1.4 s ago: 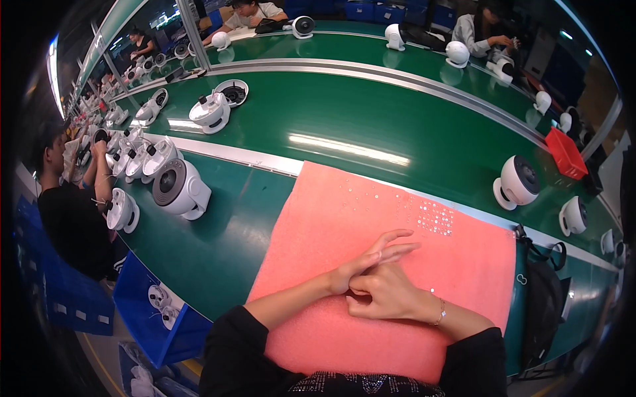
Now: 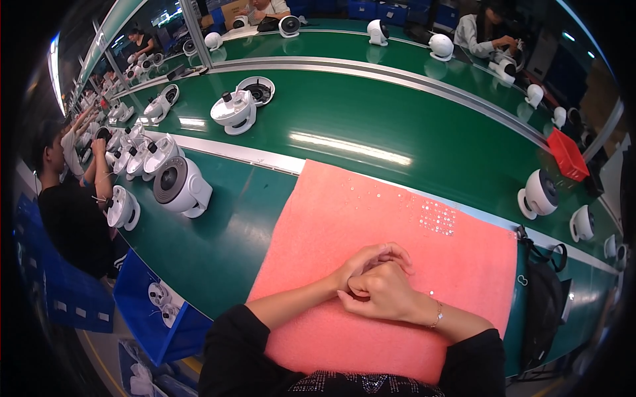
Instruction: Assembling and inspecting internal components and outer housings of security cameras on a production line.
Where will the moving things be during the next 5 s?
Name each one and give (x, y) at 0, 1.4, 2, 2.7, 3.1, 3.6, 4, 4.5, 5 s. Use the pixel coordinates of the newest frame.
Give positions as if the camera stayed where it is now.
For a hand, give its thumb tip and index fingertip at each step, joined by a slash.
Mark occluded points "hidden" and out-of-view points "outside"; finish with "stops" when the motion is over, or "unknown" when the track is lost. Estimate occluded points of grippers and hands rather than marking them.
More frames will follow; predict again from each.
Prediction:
white security camera with black face: (238, 108) (238, 108) (276, 110) (292, 139) (353, 235) (338, 373) (334, 325) (325, 321) (327, 318)
left hand: (387, 246)/(406, 265) (372, 244)/(386, 267) (263, 117)/(252, 129) (235, 134)/(243, 140) (267, 155)/(285, 154) (377, 276)/(381, 268) (310, 347)/(293, 326) (320, 340)/(284, 331) (320, 336)/(277, 329)
right hand: (343, 296)/(366, 297) (338, 295)/(359, 293) (330, 295)/(343, 294) (373, 235)/(367, 207) (412, 251)/(421, 238) (382, 332)/(366, 285) (359, 320)/(374, 295) (354, 287)/(380, 291) (351, 297)/(371, 286)

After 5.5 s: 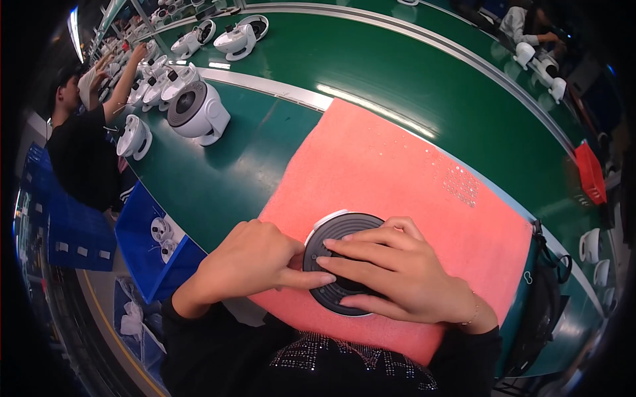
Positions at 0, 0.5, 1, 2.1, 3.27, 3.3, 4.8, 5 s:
left hand: (326, 282)/(282, 272) (322, 290)/(299, 272) (320, 343)/(307, 313) (318, 343)/(306, 308) (303, 282)/(293, 257) (303, 282)/(293, 258) (322, 285)/(281, 277) (325, 283)/(285, 281)
right hand: (352, 303)/(330, 268) (354, 311)/(359, 227) (384, 351)/(385, 297) (376, 338)/(382, 291) (365, 314)/(387, 211) (364, 313)/(388, 210) (380, 216)/(394, 236) (379, 211)/(391, 232)

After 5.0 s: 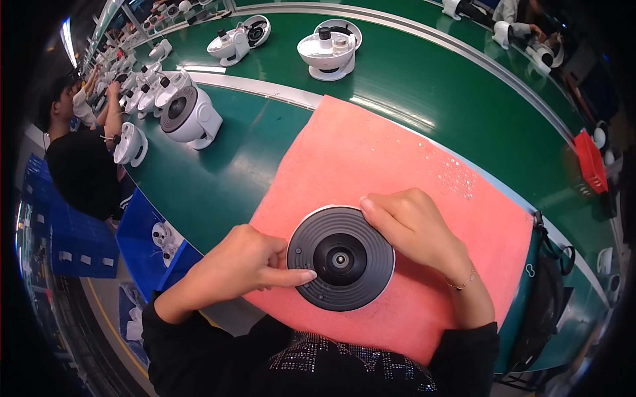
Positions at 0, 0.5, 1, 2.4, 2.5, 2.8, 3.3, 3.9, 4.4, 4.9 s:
white security camera with black face: (341, 258) (341, 264) (350, 271) (581, 169) (585, 173) (575, 157) (526, 139) (562, 167) stops
white security camera with black face: (329, 52) (329, 52) (329, 52) (329, 52) (329, 52) (329, 52) (426, 82) (387, 109) (360, 207) (364, 267)
left hand: (313, 280)/(274, 279) (312, 282)/(274, 279) (325, 272)/(327, 229) (332, 99)/(368, 83) (339, 103)/(374, 84) (371, 88)/(393, 83) (404, 78)/(391, 80) (340, 77)/(352, 88) (353, 160)/(353, 170) (299, 173)/(304, 166)
right hand: (364, 206)/(380, 227) (348, 292)/(340, 255) (360, 247)/(365, 213) (389, 174)/(472, 119) (397, 172)/(470, 114) (422, 149)/(471, 104) (511, 133)/(498, 142) (455, 150)/(467, 111) (445, 227)/(448, 180) (375, 247)/(369, 218)

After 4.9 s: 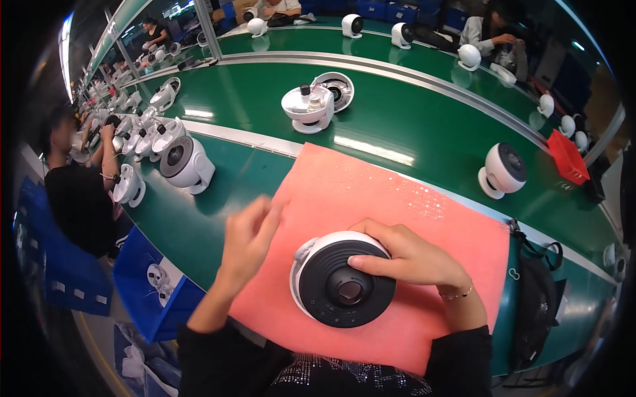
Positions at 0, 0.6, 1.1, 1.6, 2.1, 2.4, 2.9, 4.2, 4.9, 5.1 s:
white security camera with black face: (344, 279) (321, 278) (315, 273) (309, 268) (302, 242) (300, 209) (265, 152) (457, 137) stops
white security camera with black face: (313, 105) (313, 105) (313, 105) (313, 105) (313, 105) (313, 105) (313, 105) (342, 116) (249, 232) (244, 250)
left hand: (286, 214)/(290, 208) (298, 307)/(281, 300) (302, 302)/(273, 303) (293, 301)/(262, 291) (308, 291)/(285, 214) (293, 253)/(285, 181) (234, 171)/(271, 146) (303, 115)/(314, 126) (288, 210)/(301, 216) (299, 219)/(313, 225)
right hand: (354, 267)/(348, 247) (344, 242)/(369, 255) (326, 273)/(346, 247) (324, 260)/(325, 216) (312, 275)/(330, 206) (315, 229)/(345, 157) (284, 223)/(325, 131) (403, 154)/(415, 121) (297, 229)/(305, 198) (276, 253)/(282, 217)

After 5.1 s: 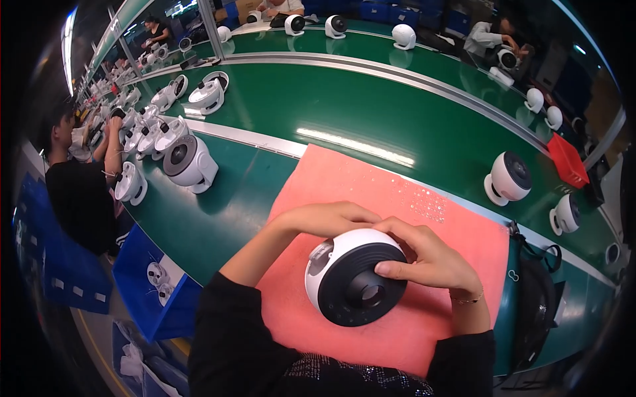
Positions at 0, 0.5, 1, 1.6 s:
left hand: (369, 234)/(375, 238) (332, 311)/(317, 286) (337, 315)/(300, 296) (334, 326)/(328, 295)
right hand: (374, 273)/(366, 236) (366, 274)/(389, 264) (369, 261)/(388, 257) (366, 263)/(384, 259)

